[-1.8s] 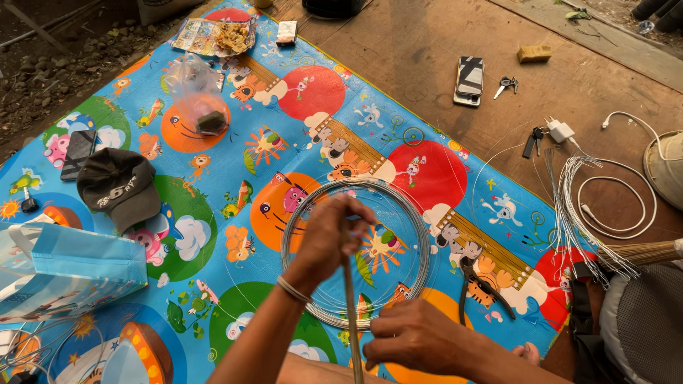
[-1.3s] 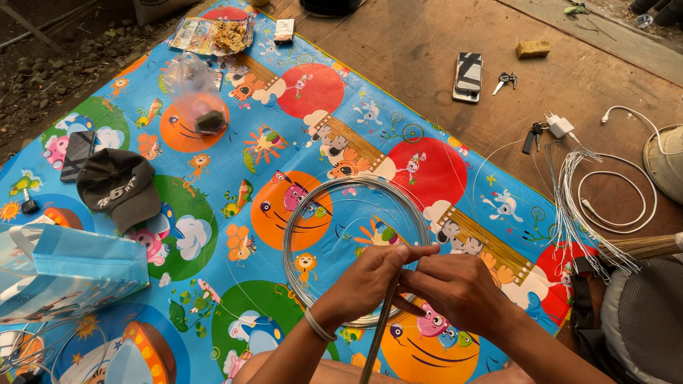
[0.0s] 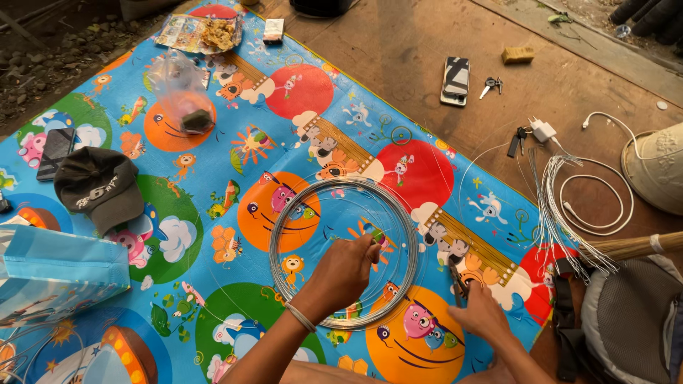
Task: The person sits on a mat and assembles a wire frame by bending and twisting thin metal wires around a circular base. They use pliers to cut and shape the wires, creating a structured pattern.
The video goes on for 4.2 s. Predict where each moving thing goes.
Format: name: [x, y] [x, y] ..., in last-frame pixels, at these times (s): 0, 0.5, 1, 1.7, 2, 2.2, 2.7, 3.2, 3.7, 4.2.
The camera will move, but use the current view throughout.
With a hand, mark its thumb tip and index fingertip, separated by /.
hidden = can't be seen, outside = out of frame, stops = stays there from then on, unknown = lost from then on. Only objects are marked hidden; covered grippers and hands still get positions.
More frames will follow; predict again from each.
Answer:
thin bamboo stick: [251, 356] [284, 311] [283, 307] [280, 310] [266, 316] [211, 356] hidden hidden hidden hidden
black-handled pliers: [461, 288] [431, 276] [428, 275] [426, 284] [426, 283] [457, 264] [464, 285] [458, 283] [454, 284] [467, 289]
left hand: [377, 245]/[374, 256] [394, 260]/[382, 260] [395, 266]/[383, 268] [395, 272]/[379, 275] [371, 270]/[361, 271] [305, 271]/[299, 262] [231, 269]/[221, 264] [279, 253]/[267, 253] [277, 252]/[268, 256] [257, 256]/[250, 258]
right hand: [455, 306]/[468, 291] [439, 304]/[430, 270] [433, 303]/[423, 272] [431, 303]/[432, 289] [430, 299]/[431, 284] [454, 284]/[462, 270] [463, 305]/[478, 282] [460, 304]/[472, 276] [454, 304]/[469, 277] [459, 303]/[483, 280]

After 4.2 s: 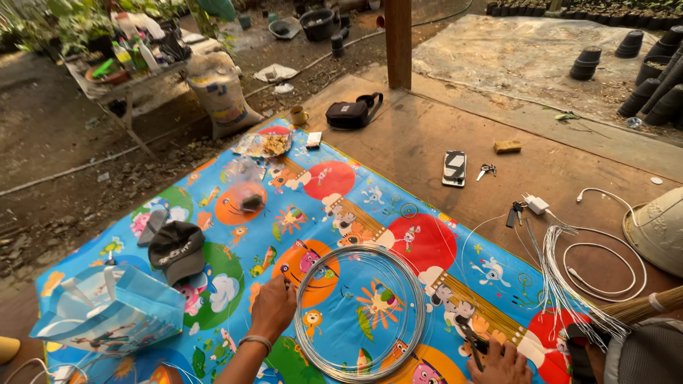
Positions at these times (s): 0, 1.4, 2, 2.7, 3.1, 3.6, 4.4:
thin bamboo stick: hidden hidden hidden hidden hidden [251, 314] [366, 271]
left hand: [290, 283]/[285, 286] [271, 339]/[265, 335] [270, 320]/[263, 317] [268, 341]/[260, 338] [253, 311]/[243, 314] [290, 224]/[292, 249] [385, 211]/[391, 210]
right hand: [470, 359]/[491, 337] [453, 348]/[454, 327] [382, 288]/[382, 275] [374, 249]/[374, 247] [400, 234]/[397, 233] [390, 262]/[389, 256] [367, 194]/[358, 200]

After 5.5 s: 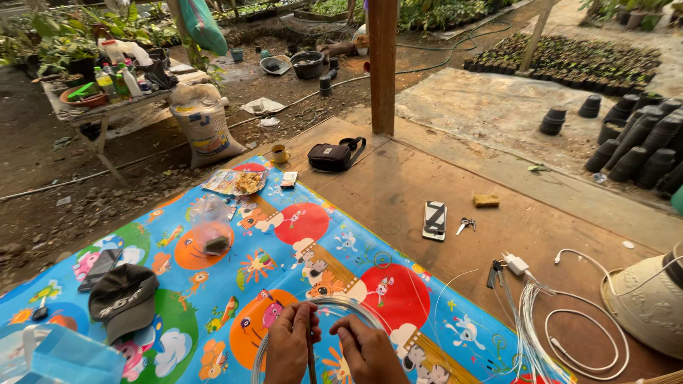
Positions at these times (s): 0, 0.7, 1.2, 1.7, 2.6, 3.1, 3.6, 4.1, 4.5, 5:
thin bamboo stick: [312, 357] [309, 366] [321, 368] [315, 377] outside outside outside [280, 381] [277, 369] [271, 374]
left hand: [304, 306]/[315, 309] [307, 311]/[322, 310] [315, 315]/[332, 313] [312, 315]/[329, 312] [312, 312]/[331, 306] [319, 319]/[335, 310] [317, 316]/[332, 314] [216, 275]/[230, 279] [155, 283]/[171, 283] [153, 287]/[169, 287]
right hand: [341, 331]/[337, 333] [318, 346]/[314, 344] [326, 331]/[322, 335] [322, 331]/[326, 340] [334, 330]/[331, 333] [331, 332]/[330, 332] [317, 335]/[326, 337] outside outside outside

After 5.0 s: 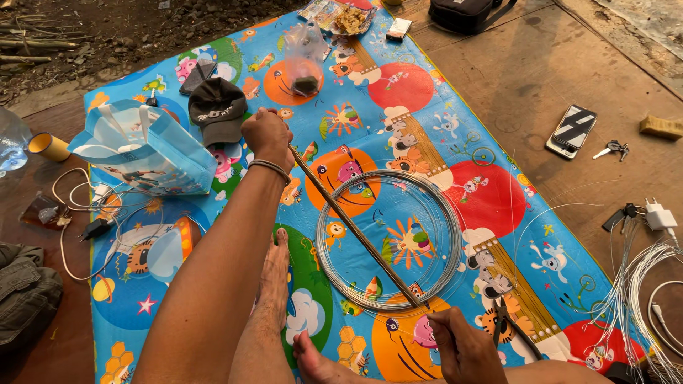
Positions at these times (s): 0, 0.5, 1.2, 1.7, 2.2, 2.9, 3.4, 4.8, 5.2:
thin bamboo stick: [350, 225] [350, 225] [352, 224] [351, 224] [353, 255] [361, 304] [380, 315] [291, 263] [318, 264]
black-handled pliers: [506, 323] [506, 323] [506, 323] [506, 323] [506, 323] [506, 323] [506, 323] [478, 300] [457, 295]
left hand: [261, 108]/[275, 113] [259, 106]/[275, 111] [260, 105]/[276, 111] [261, 105]/[279, 111] [311, 98]/[319, 107] [465, 212]/[467, 230] [462, 219]/[484, 220] [389, 213]/[385, 214] [388, 225]/[382, 228]
right hand: [434, 323]/[437, 322] [433, 323]/[436, 321] [433, 327]/[435, 324] [433, 329]/[436, 325] [436, 354]/[429, 345] [484, 235]/[487, 228] [484, 230]/[486, 224] [471, 318]/[483, 303] [464, 301]/[455, 284]

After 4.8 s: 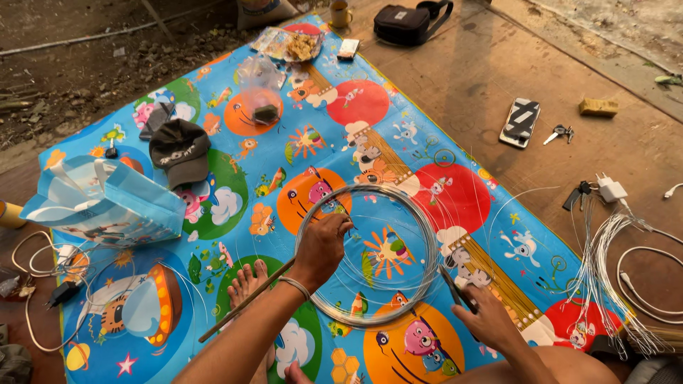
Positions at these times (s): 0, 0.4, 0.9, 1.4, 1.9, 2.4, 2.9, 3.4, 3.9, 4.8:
thin bamboo stick: [261, 289] [291, 285] [280, 304] [284, 303] [281, 301] [186, 331] hidden hidden hidden hidden
black-handled pliers: [457, 292] [435, 290] [405, 289] [410, 296] [411, 296] [390, 343] [385, 336] stops
left hand: [352, 223]/[349, 224] [354, 235]/[350, 239] [374, 259]/[367, 259] [387, 279]/[380, 275] [384, 280]/[378, 275] [297, 258]/[294, 260] [218, 256]/[219, 256] [283, 228]/[278, 231] [411, 192]/[413, 197] [381, 185]/[388, 200]
right hand: [454, 311]/[464, 294] [442, 296]/[432, 280] [402, 313]/[396, 291] [401, 316]/[396, 293] [401, 315]/[399, 293] [393, 365]/[395, 340] [432, 276]/[454, 276] [444, 263]/[433, 264] [422, 241]/[412, 234] [396, 243]/[394, 228]

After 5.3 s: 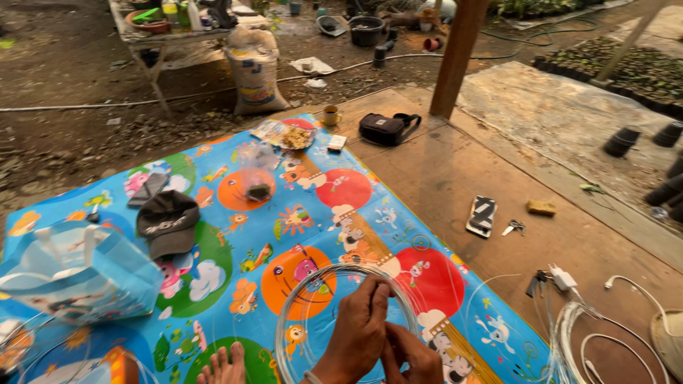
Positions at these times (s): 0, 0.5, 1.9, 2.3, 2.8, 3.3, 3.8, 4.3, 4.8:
thin bamboo stick: hidden hidden [299, 335] [305, 340] [295, 345] [293, 347] [296, 349] [291, 346] [349, 345]
left hand: [385, 286]/[389, 295] [357, 274]/[363, 288] [191, 258]/[198, 260] [190, 255]/[197, 260] [189, 254]/[197, 261] [192, 252]/[200, 256] [196, 251]/[205, 256] [233, 236]/[239, 240] [364, 255]/[371, 267]
right hand: [381, 341]/[381, 323] [360, 352]/[361, 349] outside outside outside outside outside outside [354, 374]/[365, 364]

